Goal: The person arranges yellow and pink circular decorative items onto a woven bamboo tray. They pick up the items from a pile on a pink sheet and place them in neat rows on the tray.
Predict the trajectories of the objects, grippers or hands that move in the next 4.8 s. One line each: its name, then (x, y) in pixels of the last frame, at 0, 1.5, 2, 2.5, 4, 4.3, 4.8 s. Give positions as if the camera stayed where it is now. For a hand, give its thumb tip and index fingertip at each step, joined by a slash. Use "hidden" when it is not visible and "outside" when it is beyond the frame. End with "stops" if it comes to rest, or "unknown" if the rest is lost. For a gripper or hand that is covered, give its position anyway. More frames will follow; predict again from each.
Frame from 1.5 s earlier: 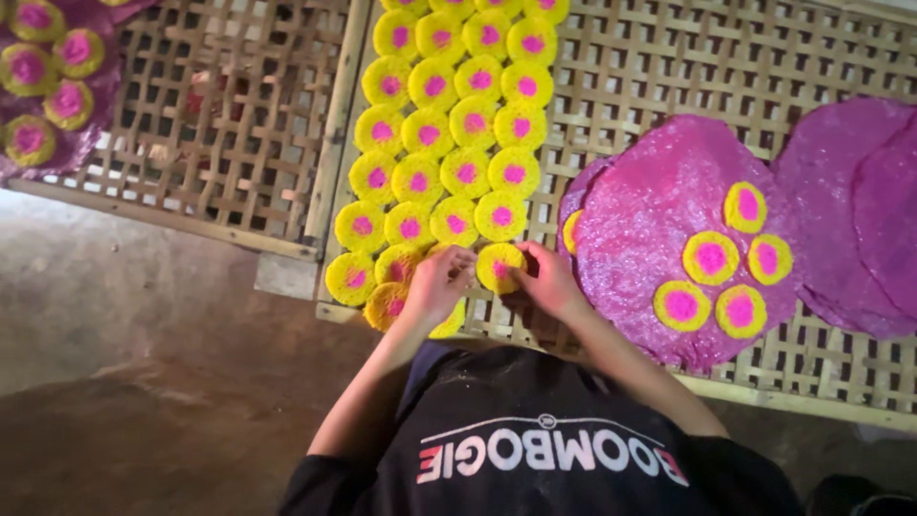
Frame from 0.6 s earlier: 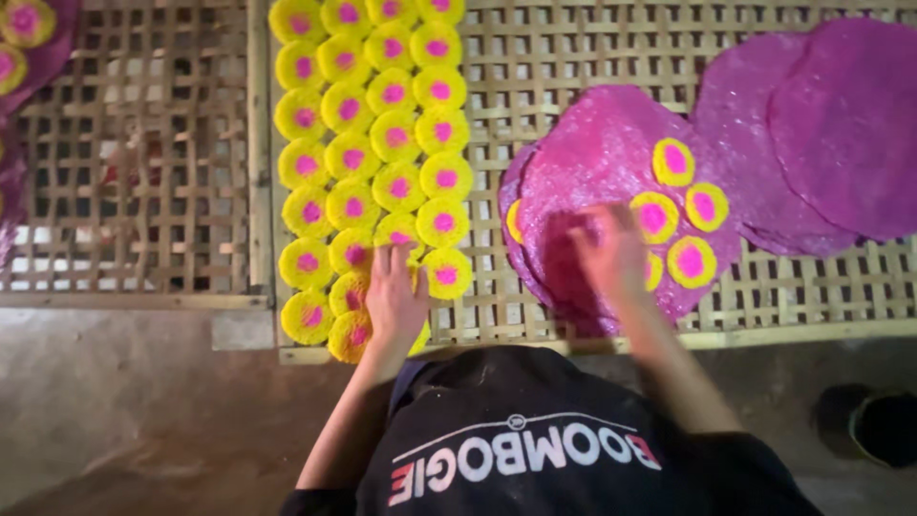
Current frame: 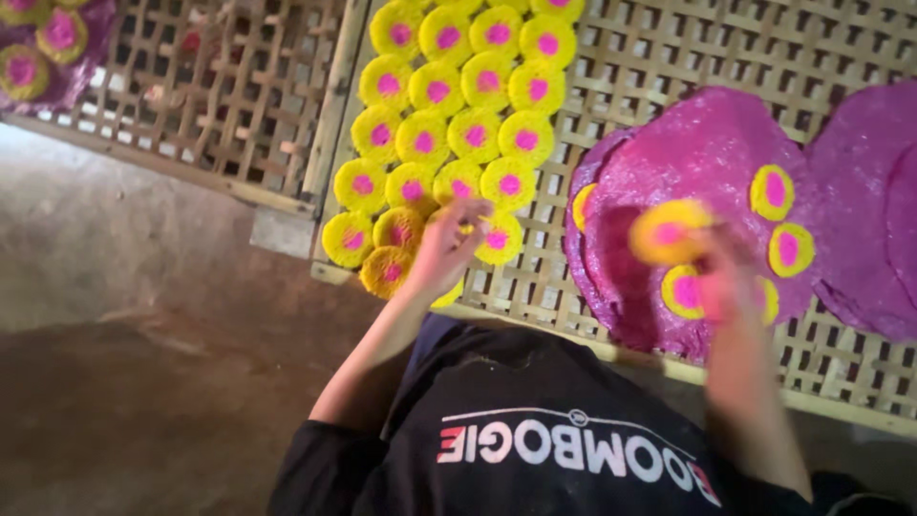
yellow disc with pink center: (669, 232) (505, 275) stops
yellow disc with pink center: (772, 192) (850, 138) outside outside stops
yellow disc with pink center: (686, 291) (696, 315) (583, 116) outside outside stops
yellow disc with pink center: (789, 249) (789, 249) (789, 249) (789, 249) (826, 245) (824, 253) outside
yellow disc with pink center: (765, 301) (765, 301) (765, 301) (765, 301) (765, 301) (769, 316) (616, 140)
left hand: (486, 232)/(488, 213) (687, 306)/(696, 288) (584, 127)/(586, 108) outside (738, 287)/(754, 258) (753, 321)/(752, 305) (602, 146)/(602, 131)
right hand: (688, 248)/(692, 234) (861, 131)/(863, 129) outside outside (822, 266)/(850, 251) (842, 249)/(848, 244) outside

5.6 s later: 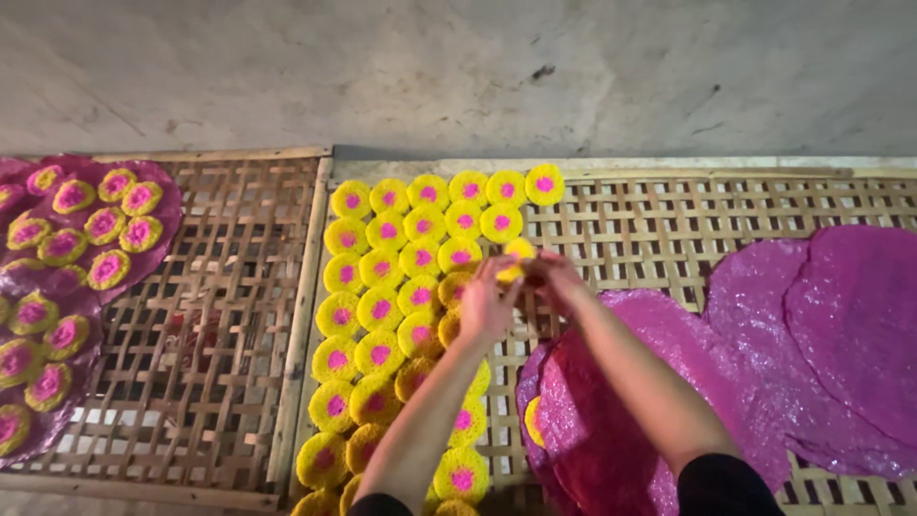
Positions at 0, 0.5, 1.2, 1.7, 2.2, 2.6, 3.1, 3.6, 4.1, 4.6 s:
yellow disc with pink center: (516, 259) (535, 222) (539, 215) stops
yellow disc with pink center: hidden hidden hidden (687, 383) (652, 387) (659, 346) (515, 252) (502, 247) (494, 251) (494, 251)
yellow disc with pink center: hidden hidden hidden (691, 438) (691, 438) (622, 421) (549, 396) (463, 320) (546, 256) (538, 243)
round pink plastic sheet: (652, 409) (652, 409) (641, 418) (843, 337) (891, 273) stops
round pink plastic sheet: hidden hidden hidden (639, 444) (616, 452) (621, 437) stops
left hand: (516, 279)/(509, 262) (526, 332)/(526, 316) (558, 416)/(555, 369) (533, 411)/(521, 376) (517, 466)/(496, 426) (598, 410)/(585, 374) (545, 392)/(544, 364) (465, 319)/(458, 301) (540, 357)/(536, 324) (531, 392)/(530, 371)
right hand: (532, 259)/(528, 258) (543, 222)/(552, 209) (697, 351)/(718, 325) outside (649, 416)/(652, 386) (674, 332)/(666, 328) (523, 247)/(525, 231) (504, 243)/(515, 225) (544, 256)/(547, 248) (546, 233)/(561, 216)

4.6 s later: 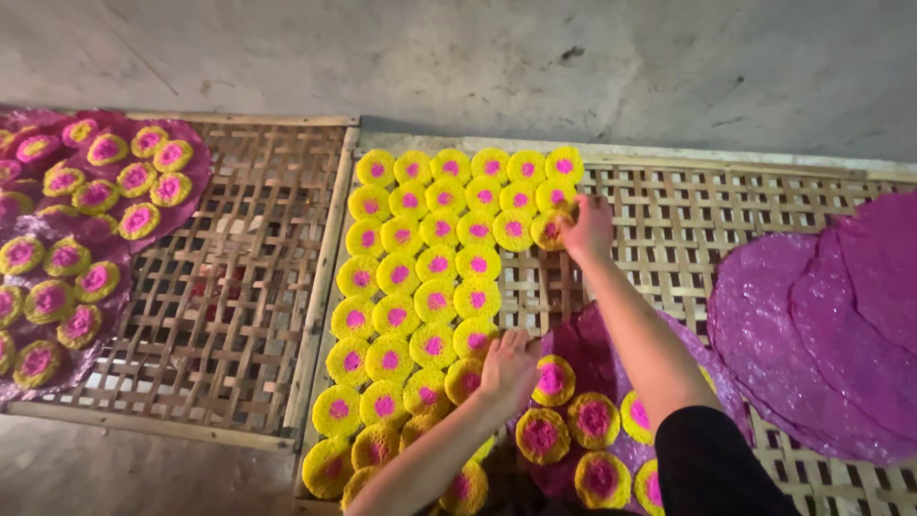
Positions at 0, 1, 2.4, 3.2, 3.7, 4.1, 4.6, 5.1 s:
yellow disc with pink center: (550, 380) (514, 277) (504, 269) stops
yellow disc with pink center: (593, 420) (593, 420) (607, 367) (550, 267) stops
yellow disc with pink center: (543, 436) (543, 436) (529, 467) (516, 429) (523, 419) (515, 321) (507, 303) (504, 305)
round pink plastic sheet: (628, 413) (628, 413) (628, 413) (628, 413) (628, 413) (628, 413) (628, 413) (616, 427)
left hand: (534, 373)/(535, 353) (532, 289)/(513, 263) (528, 464)/(526, 446) (516, 437)/(513, 422) (519, 424)/(511, 411) (530, 355)/(516, 327) (508, 405)/(503, 373) (526, 398)/(510, 366)
right hand: (560, 221)/(576, 204) (543, 260)/(525, 270) (621, 362)/(611, 357) (567, 235)/(580, 227) (554, 240)/(574, 226) (530, 313)/(526, 306) (515, 304)/(527, 280) (719, 471)/(747, 457)

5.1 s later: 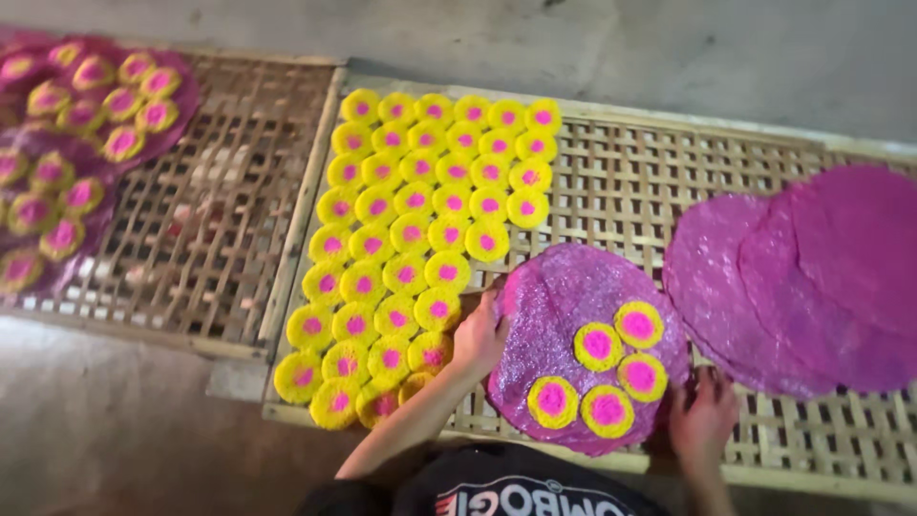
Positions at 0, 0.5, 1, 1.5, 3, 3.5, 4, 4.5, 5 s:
yellow disc with pink center: (639, 324) (570, 293) (381, 283) (452, 257) (494, 263) stops
yellow disc with pink center: (598, 345) (529, 323) (336, 284) (338, 289) (491, 299) stops
yellow disc with pink center: (642, 377) (564, 343) (349, 329) (349, 329) (367, 329) (488, 344) stops
yellow disc with pink center: (608, 411) (529, 384) (296, 341) (296, 341) (296, 341) (323, 334) (350, 348) (508, 384) (513, 388)
yellow disc with pink center: (553, 401) (480, 376) (267, 312) (267, 312) (267, 312) (267, 312) (267, 312) (280, 309) (278, 318)
round pink plastic sheet: (587, 348) (521, 318) (327, 273) stops
left hand: (508, 318)/(494, 291) (437, 288)/(440, 274) (288, 239)/(281, 223) (336, 293)/(329, 277) (362, 335)/(354, 319) (328, 336)/(331, 301) (357, 355)/(356, 337) (277, 317)/(266, 284) (274, 317)/(267, 306)
right hand: (677, 386)/(701, 372) (611, 334)/(623, 326) (394, 311)/(392, 293) (471, 251)/(474, 247) (503, 303)/(518, 281) (496, 347)/(497, 333) (480, 360)/(480, 353) (516, 396)/(520, 380) (523, 395)/(524, 378)

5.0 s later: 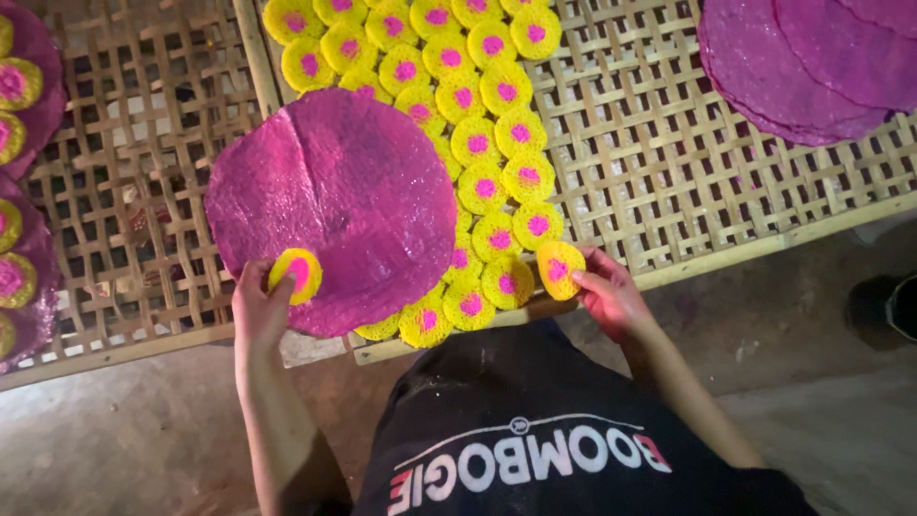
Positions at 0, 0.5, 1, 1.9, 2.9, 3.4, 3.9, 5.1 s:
yellow disc with pink center: (559, 269) (546, 274) (527, 300) (527, 300) hidden hidden hidden hidden
yellow disc with pink center: (295, 275) (331, 260) (550, 150) (516, 111) (516, 111) (516, 111) (516, 111) hidden
round pink plastic sheet: (331, 211) (331, 211) (323, 237) (340, 245) outside outside (878, 34) hidden
left hand: (290, 276)/(277, 266) (334, 264)/(325, 249) (451, 255)/(423, 209) (433, 306)/(420, 285) (547, 271)/(539, 252) (571, 259)/(564, 235) (554, 266)/(548, 243) (246, 515)/(218, 512)
right hand: (575, 275)/(571, 258) (556, 278)/(569, 258) (557, 152)/(558, 133) (420, 186)/(425, 178) outside (847, 39)/(857, 28) (821, 68)/(827, 60) (301, 276)/(290, 261)

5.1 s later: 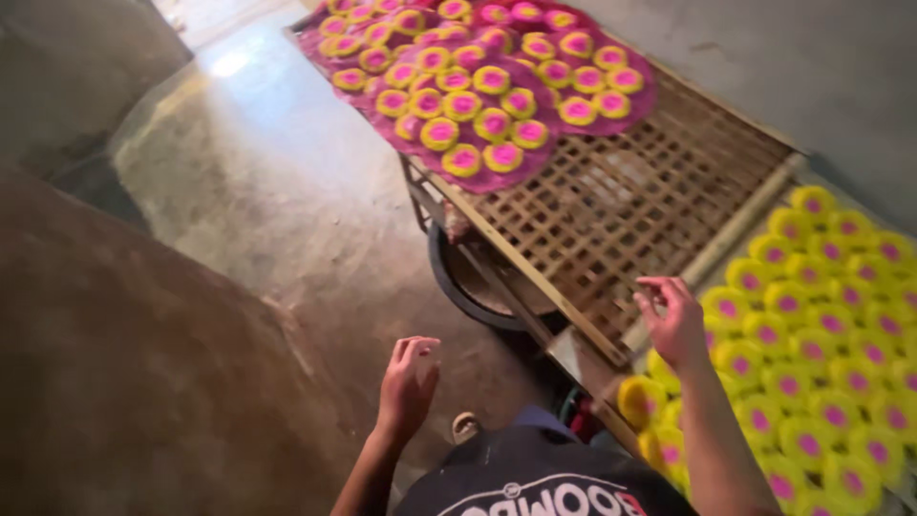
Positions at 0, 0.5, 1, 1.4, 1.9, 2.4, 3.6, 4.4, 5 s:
pink sheet loaded with yellow discs: (470, 122) (470, 122) (470, 111) (429, 69) (422, 84) (410, 56) (530, 77) (560, 98) (527, 216)
left hand: (435, 370)/(434, 346) (429, 188)/(426, 177) (427, 113)/(416, 115) (400, 86)/(397, 85) (381, 91)/(380, 90) (383, 59)/(386, 63) (494, 57)/(489, 64) (522, 74)/(527, 66) (524, 175)/(533, 176)
right hand: (641, 298)/(645, 284) (559, 170)/(569, 160) (549, 128)/(556, 127) (522, 92)/(525, 93) (509, 142)/(521, 140) (494, 114)/(499, 118) (608, 93)/(625, 93) (640, 117)/(648, 120) (612, 299)/(626, 294)

